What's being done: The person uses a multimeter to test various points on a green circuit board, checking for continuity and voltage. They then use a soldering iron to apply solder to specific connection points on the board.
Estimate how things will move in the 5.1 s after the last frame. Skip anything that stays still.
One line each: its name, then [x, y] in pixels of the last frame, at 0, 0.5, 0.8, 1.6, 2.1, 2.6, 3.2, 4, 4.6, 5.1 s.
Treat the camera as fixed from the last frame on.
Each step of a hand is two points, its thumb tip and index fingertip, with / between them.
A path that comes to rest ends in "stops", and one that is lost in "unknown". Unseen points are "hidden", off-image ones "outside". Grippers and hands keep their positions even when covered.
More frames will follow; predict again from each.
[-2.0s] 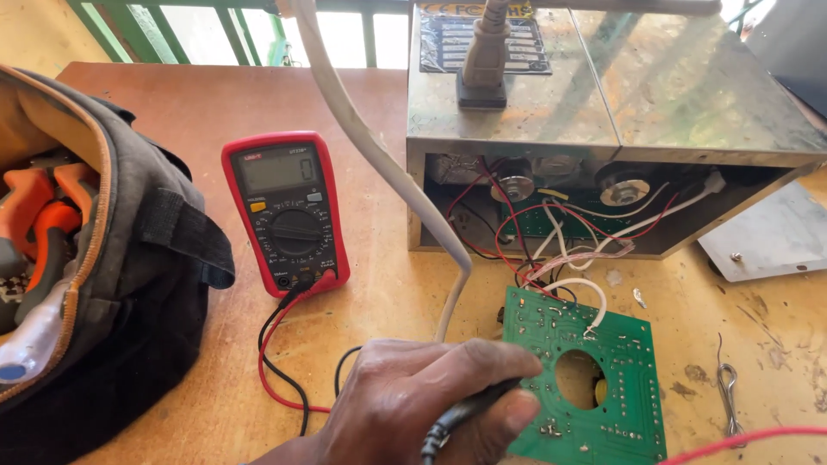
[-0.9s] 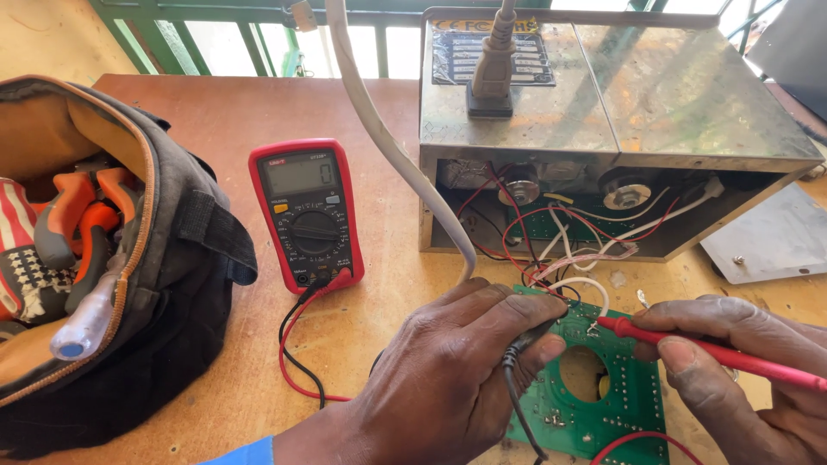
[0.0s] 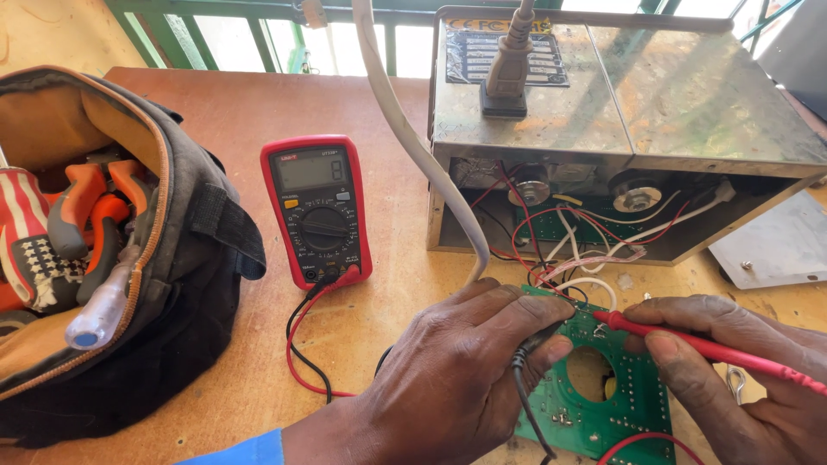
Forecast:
red multimeter probe: [708, 349] [690, 341] [694, 342] [695, 342] [694, 341] [693, 342] [694, 343] [697, 346] [695, 344] [690, 344]

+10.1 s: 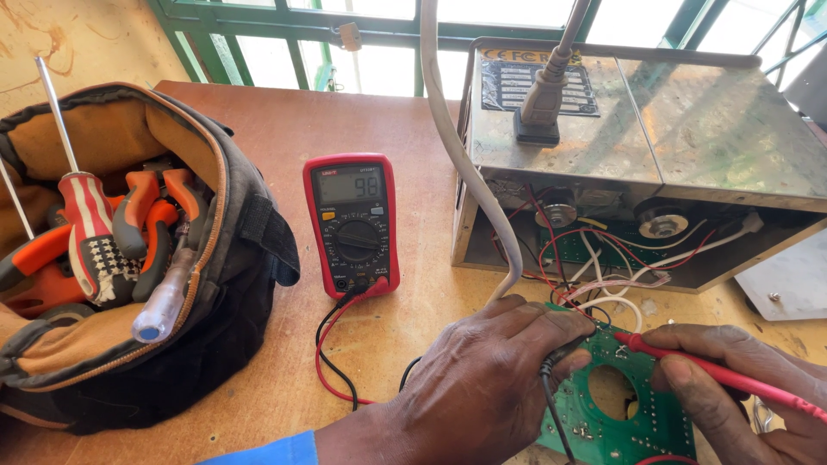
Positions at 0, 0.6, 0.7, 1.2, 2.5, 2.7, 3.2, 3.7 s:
red multimeter probe: [718, 373] [718, 373] [718, 373] [718, 372] [721, 371] [754, 338] [770, 375] [765, 368]
black multimeter probe: [563, 350] [563, 350] [564, 350] [564, 350] [563, 350] [556, 353] [573, 387] [579, 413]
left hand: [585, 359]/[593, 326] [585, 359]/[593, 326] [585, 359]/[593, 326] [586, 359]/[593, 325] [587, 357]/[594, 324] [586, 360]/[592, 322] [606, 395]/[613, 357] [617, 420]/[622, 381]
right hand: [669, 361]/[647, 335] [667, 361]/[649, 335] [667, 360]/[649, 334] [669, 362]/[649, 336] [672, 360]/[653, 334] [789, 346]/[742, 325] [721, 357]/[731, 349] [736, 348]/[718, 335]

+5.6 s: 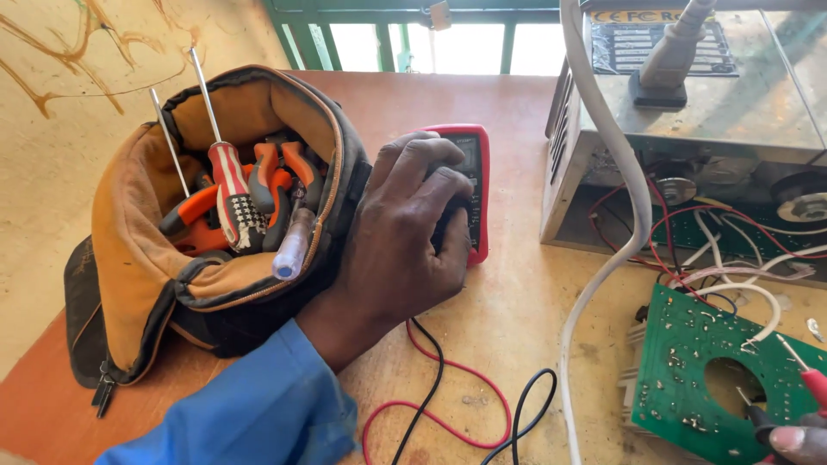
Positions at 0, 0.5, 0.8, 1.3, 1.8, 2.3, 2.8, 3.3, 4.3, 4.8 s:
red multimeter probe: [814, 384] [802, 396] [783, 402] [726, 422] outside outside outside outside outside outside
black multimeter probe: [762, 426] [750, 435] [734, 435] [751, 449] outside [755, 459] [717, 438] [706, 426] stops
left hand: [455, 213]/[462, 199] [458, 218]/[452, 218] [450, 210]/[452, 222] [516, 252]/[485, 257] outside outside [781, 423]/[782, 392] [755, 417]/[761, 386] [747, 415]/[750, 393] [717, 411]/[747, 401]
right hand: [775, 437]/[796, 374] [758, 437]/[769, 382] [746, 450]/[747, 443] outside/[695, 445] outside/[803, 447] outside/[763, 437] [819, 393]/[809, 367] [815, 382]/[798, 358] [806, 389]/[781, 371] [799, 399]/[769, 370]

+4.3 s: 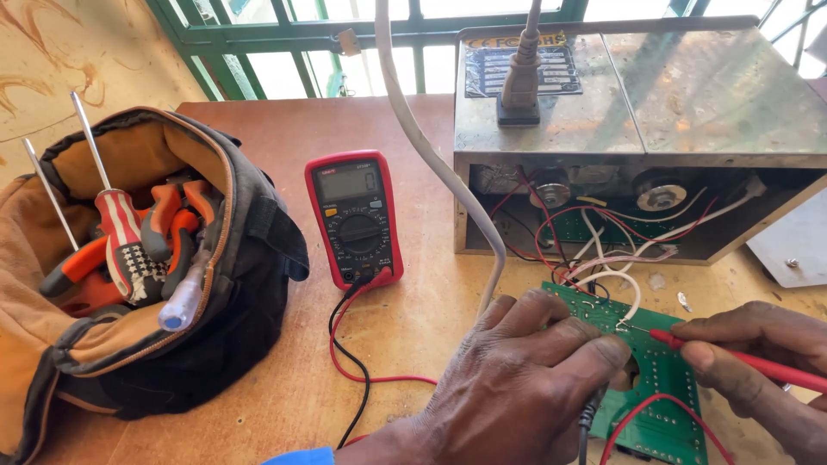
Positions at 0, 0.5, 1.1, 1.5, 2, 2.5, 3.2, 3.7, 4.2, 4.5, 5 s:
red multimeter probe: [737, 358] [741, 369] [747, 359] [744, 361] [747, 370] [747, 370] [777, 366] [773, 369] [741, 369] [751, 354] [723, 306]
black multimeter probe: [594, 400] [595, 400] [594, 398] [593, 399] [592, 398] [595, 398] [514, 340] [520, 348] [544, 339] [554, 322] [521, 280]
left hand: [622, 389]/[623, 368] [602, 388]/[621, 376] [620, 395]/[622, 379] [621, 395]/[619, 377] [619, 394]/[621, 378] [614, 394]/[621, 375] [559, 337]/[554, 310] [565, 345]/[559, 318] [576, 339]/[579, 307] [589, 323]/[593, 289] [544, 283]/[544, 264]
right hand: [690, 352]/[672, 339] [682, 363]/[659, 340] [689, 347]/[671, 333] [690, 349]/[674, 334] [681, 356]/[662, 342] [675, 353]/[661, 344] [714, 351]/[717, 330] [710, 360]/[709, 339] [698, 370]/[679, 326] [712, 363]/[706, 320] [667, 301]/[661, 284]

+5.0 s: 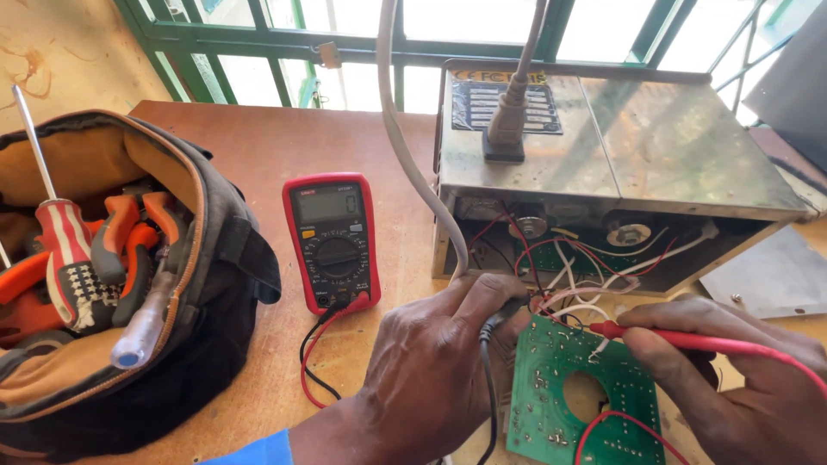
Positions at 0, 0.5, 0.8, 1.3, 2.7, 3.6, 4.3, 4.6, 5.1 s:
red multimeter probe: [685, 341] [684, 348] [696, 364] [778, 315] [748, 297] [726, 305] [694, 317] [714, 296] [681, 299]
black multimeter probe: [504, 314] [504, 318] [498, 316] [496, 317] [498, 321] [501, 324] [507, 337] [506, 338] [528, 346]
left hand: [527, 318]/[526, 299] [527, 319]/[528, 293] [522, 315]/[522, 296] [521, 317]/[521, 295] [521, 324]/[518, 303] [525, 325]/[524, 302] [523, 322]/[526, 305] [523, 327]/[525, 308] [532, 354]/[531, 327]
right hand: [635, 334]/[629, 317] [633, 324]/[629, 317] [650, 333]/[646, 324] [743, 297]/[729, 301] [705, 285]/[693, 266] [699, 296]/[682, 282] [659, 302]/[653, 297] [686, 287]/[675, 286] [649, 289]/[635, 281]

